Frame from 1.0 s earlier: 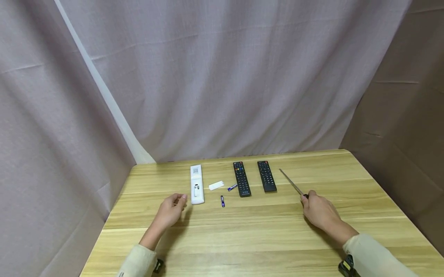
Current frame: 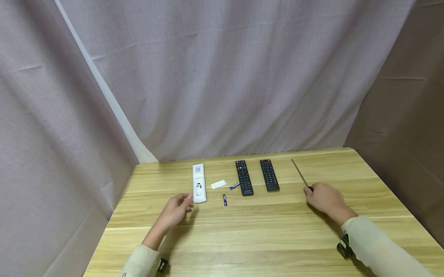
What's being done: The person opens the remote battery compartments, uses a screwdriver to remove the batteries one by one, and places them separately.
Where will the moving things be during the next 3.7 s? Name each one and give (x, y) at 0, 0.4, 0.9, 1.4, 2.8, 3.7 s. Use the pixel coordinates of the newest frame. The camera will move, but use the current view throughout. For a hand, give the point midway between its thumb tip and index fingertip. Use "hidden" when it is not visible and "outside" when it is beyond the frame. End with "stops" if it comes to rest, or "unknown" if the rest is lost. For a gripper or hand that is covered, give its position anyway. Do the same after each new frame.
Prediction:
screwdriver with black and yellow handle: (309, 187) (313, 182) (314, 179) stops
left hand: (199, 195) (201, 199) (204, 200) (204, 200) (241, 184) (254, 180)
right hand: (315, 193) (319, 188) (320, 183) (322, 182) (302, 192) (299, 194)

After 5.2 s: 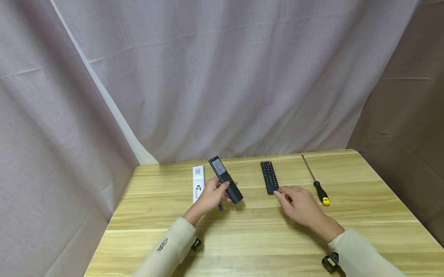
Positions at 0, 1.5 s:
black remote with white back label: (225, 179) (234, 184)
left hand: (238, 180) (247, 183)
right hand: (283, 196) (249, 198)

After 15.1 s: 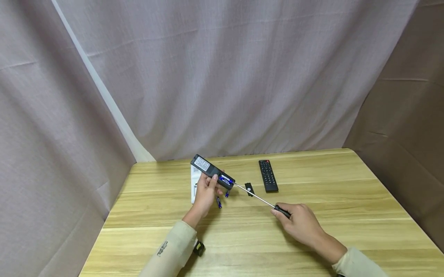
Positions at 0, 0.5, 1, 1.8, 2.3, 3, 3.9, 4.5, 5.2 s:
black remote with white back label: (213, 172) (216, 171) (216, 172) (220, 173) (220, 172) (220, 174) (223, 172) (224, 172) (219, 172)
blue battery: (227, 179) (230, 180) (231, 178) (250, 205) stops
left hand: (224, 173) (228, 172) (228, 173) (232, 174) (231, 174) (231, 175) (235, 175) (234, 174) (230, 174)

